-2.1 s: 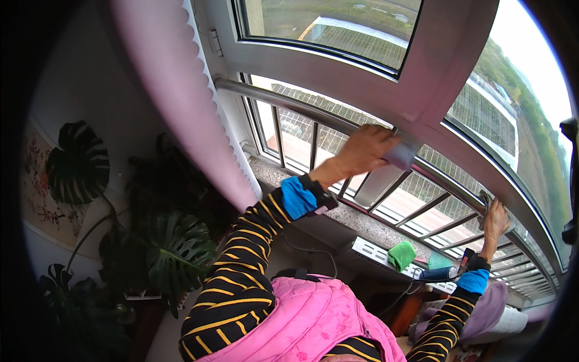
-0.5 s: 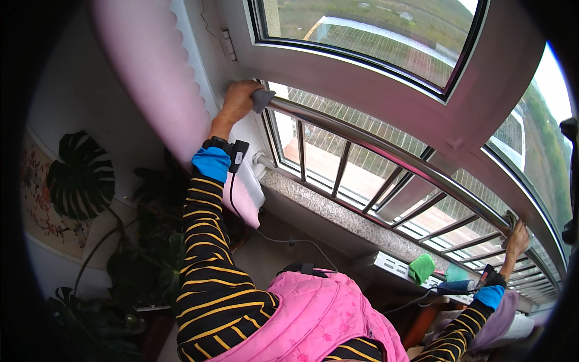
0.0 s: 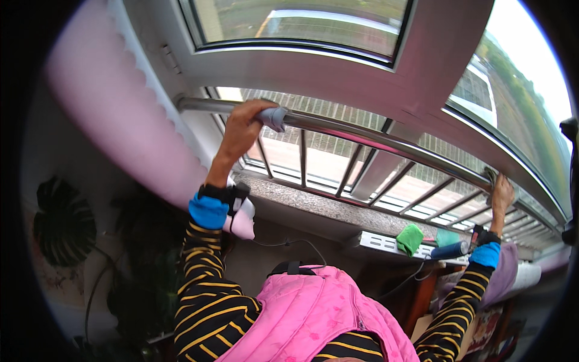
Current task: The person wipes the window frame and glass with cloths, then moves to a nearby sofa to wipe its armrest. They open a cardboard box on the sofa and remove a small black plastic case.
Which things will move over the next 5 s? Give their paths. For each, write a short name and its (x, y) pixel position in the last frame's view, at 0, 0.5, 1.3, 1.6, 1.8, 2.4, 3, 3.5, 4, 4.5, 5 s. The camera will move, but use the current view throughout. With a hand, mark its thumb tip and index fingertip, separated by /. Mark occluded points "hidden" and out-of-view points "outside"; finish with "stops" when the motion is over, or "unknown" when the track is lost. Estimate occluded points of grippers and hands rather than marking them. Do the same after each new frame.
light blue cloth: (274, 118) (373, 189) (390, 213) (394, 214) (404, 225) (428, 260) (430, 315) (421, 343) (405, 352) (421, 331) (424, 321)
pale grey cloth: (490, 179) (486, 181) (491, 185) (464, 221) (442, 263) (395, 308) (402, 348) outside outside (433, 361) (442, 359)
left hand: (260, 122)/(275, 107) (363, 176)/(382, 172) (380, 178)/(404, 194) (392, 188)/(409, 200) (404, 196)/(420, 210) (433, 239)/(440, 253) (435, 296)/(434, 302) (431, 336)/(429, 334) (426, 349)/(423, 350) (433, 323)/(429, 323) (434, 313)/(432, 313)
right hand: (500, 178)/(500, 172) (495, 175)/(494, 179) (491, 181)/(492, 177) (485, 225)/(477, 217) (463, 261)/(457, 254) (415, 291)/(406, 297) (426, 336)/(416, 339) outside outside outside/(446, 361) outside/(454, 357)

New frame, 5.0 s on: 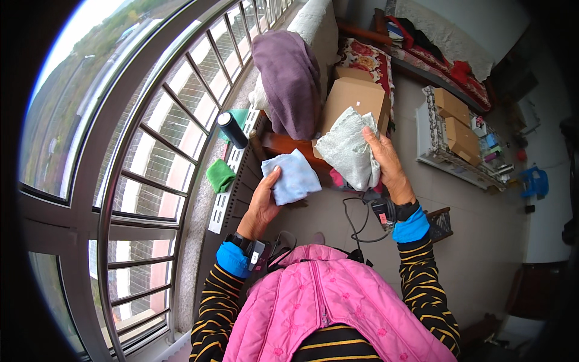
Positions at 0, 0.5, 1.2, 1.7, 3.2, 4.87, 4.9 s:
light blue cloth: (292, 176) (282, 183) (64, 176) (117, 154) (120, 150) (142, 106) (142, 106)
pale grey cloth: (349, 149) (338, 151) (326, 151) (330, 163) (354, 163) (295, 159) (294, 157)
left hand: (279, 167)/(287, 163) (274, 179)/(278, 172) (87, 178)/(73, 171) (123, 157)/(113, 149) (123, 152)/(115, 154) (142, 106)/(134, 116) (142, 106)/(133, 117)
right hand: (366, 128)/(353, 128) (356, 130)/(343, 131) (337, 130)/(325, 136) (339, 144)/(329, 145) (365, 147)/(356, 147) (304, 143)/(296, 145) (303, 141)/(295, 143)

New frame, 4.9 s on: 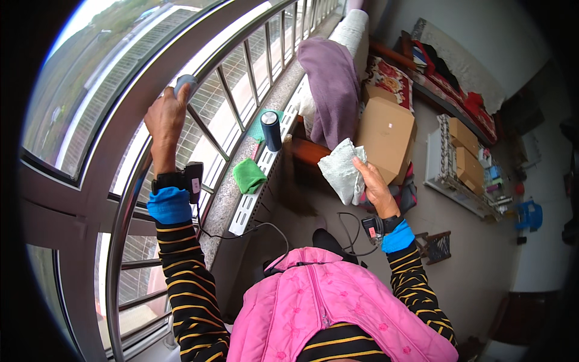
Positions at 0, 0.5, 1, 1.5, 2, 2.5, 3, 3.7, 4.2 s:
light blue cloth: (185, 85) (179, 88) (172, 95) (171, 98) (172, 95) (177, 92) (178, 91) stops
pale grey cloth: (343, 171) (321, 152) (301, 168) (298, 170) (285, 158) (280, 153) (280, 155) (261, 200) (247, 211)
dark blue thermos bottle: (271, 130) (271, 130) (271, 130) (271, 130) (270, 128) (267, 125) (268, 126) (234, 171) (219, 184)
left hand: (188, 84)/(171, 95) (181, 84)/(165, 104) (174, 91)/(160, 111) (170, 94)/(158, 114) (172, 93)/(160, 112) (179, 91)/(166, 110) (182, 89)/(168, 107) stops
right hand: (355, 157)/(345, 157) (326, 135)/(318, 140) (298, 154)/(297, 153) (291, 156)/(292, 154) (278, 146)/(275, 119) (269, 143)/(267, 116) (270, 143)/(270, 124) (244, 195)/(229, 173) (231, 209)/(217, 190)

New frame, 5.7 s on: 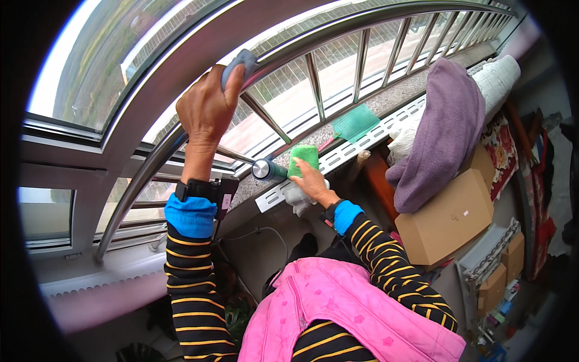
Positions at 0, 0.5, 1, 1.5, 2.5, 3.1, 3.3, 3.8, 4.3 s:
light blue cloth: (241, 66) (241, 66) (241, 66) (241, 65) (246, 67) (248, 68) (253, 67) (256, 65) (247, 70)
pale grey cloth: (299, 197) (315, 195) (322, 188) (333, 191) (316, 23) (381, 10) (398, 6) (319, 23) (338, 16)
bright green cloth: (304, 159) (304, 163) (310, 163) (326, 154) stops
left hand: (241, 68)/(222, 77) (243, 68)/(223, 76) (243, 67)/(224, 76) (242, 67)/(223, 75) (249, 69)/(230, 73) (251, 70)/(231, 76) (261, 77)/(238, 72) (268, 83)/(241, 65) (260, 83)/(234, 66)
right hand: (292, 178)/(295, 160) (313, 174)/(321, 175) (324, 169)/(330, 163) (335, 170)/(338, 169) (282, 58)/(283, 29) (364, 14)/outside (378, 0)/outside (281, 53)/(287, 33) (315, 31)/(320, 12)

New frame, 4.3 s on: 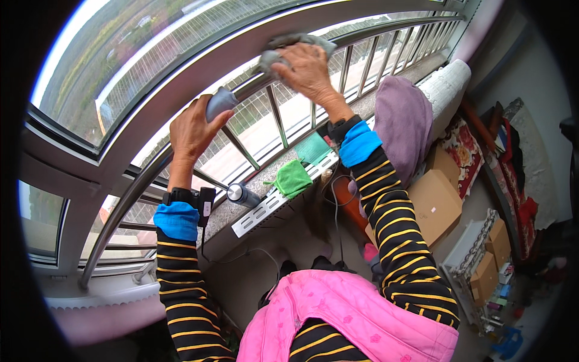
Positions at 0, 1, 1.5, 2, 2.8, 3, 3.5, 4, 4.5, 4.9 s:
light blue cloth: (221, 102) (217, 105) (216, 106) (215, 106) (208, 100) (207, 98) (205, 95) stops
pale grey cloth: (291, 52) (289, 59) (353, 32) (354, 32) (320, 131) (354, 161) (403, 208) (422, 253) (411, 279) (444, 316)
left hand: (232, 112)/(210, 99) (228, 111)/(206, 99) (227, 113)/(205, 100) (225, 114)/(204, 101) (216, 106)/(197, 94) (214, 104)/(195, 93) (213, 100)/(195, 88) stops
right hand: (274, 67)/(278, 50) (270, 74)/(272, 57) (342, 31)/(350, 23) (344, 31)/(349, 25) (338, 112)/(328, 105) (369, 146)/(358, 143) (421, 189)/(407, 189) (447, 232)/(420, 240) (412, 261)/(411, 261) (432, 352)/(428, 341)

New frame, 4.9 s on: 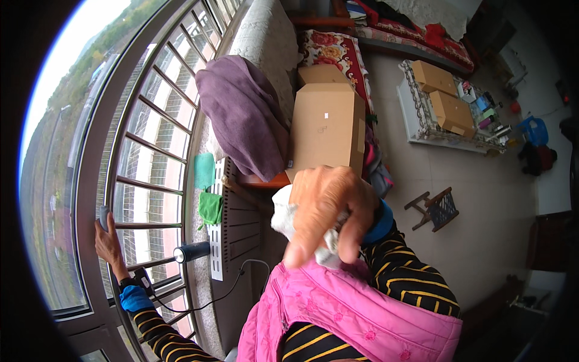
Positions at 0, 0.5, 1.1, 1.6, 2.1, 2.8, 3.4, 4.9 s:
pale grey cloth: (288, 215) (305, 251) (308, 257) (306, 255) (305, 253) (304, 236) (312, 233) (363, 233)
right hand: (342, 263)/(294, 258) (385, 311)/(353, 334) (392, 320)/(368, 346) (359, 323)/(387, 358) (371, 317)/(379, 349) (372, 334)/outside (375, 329)/(348, 354) (330, 229)/(305, 229)

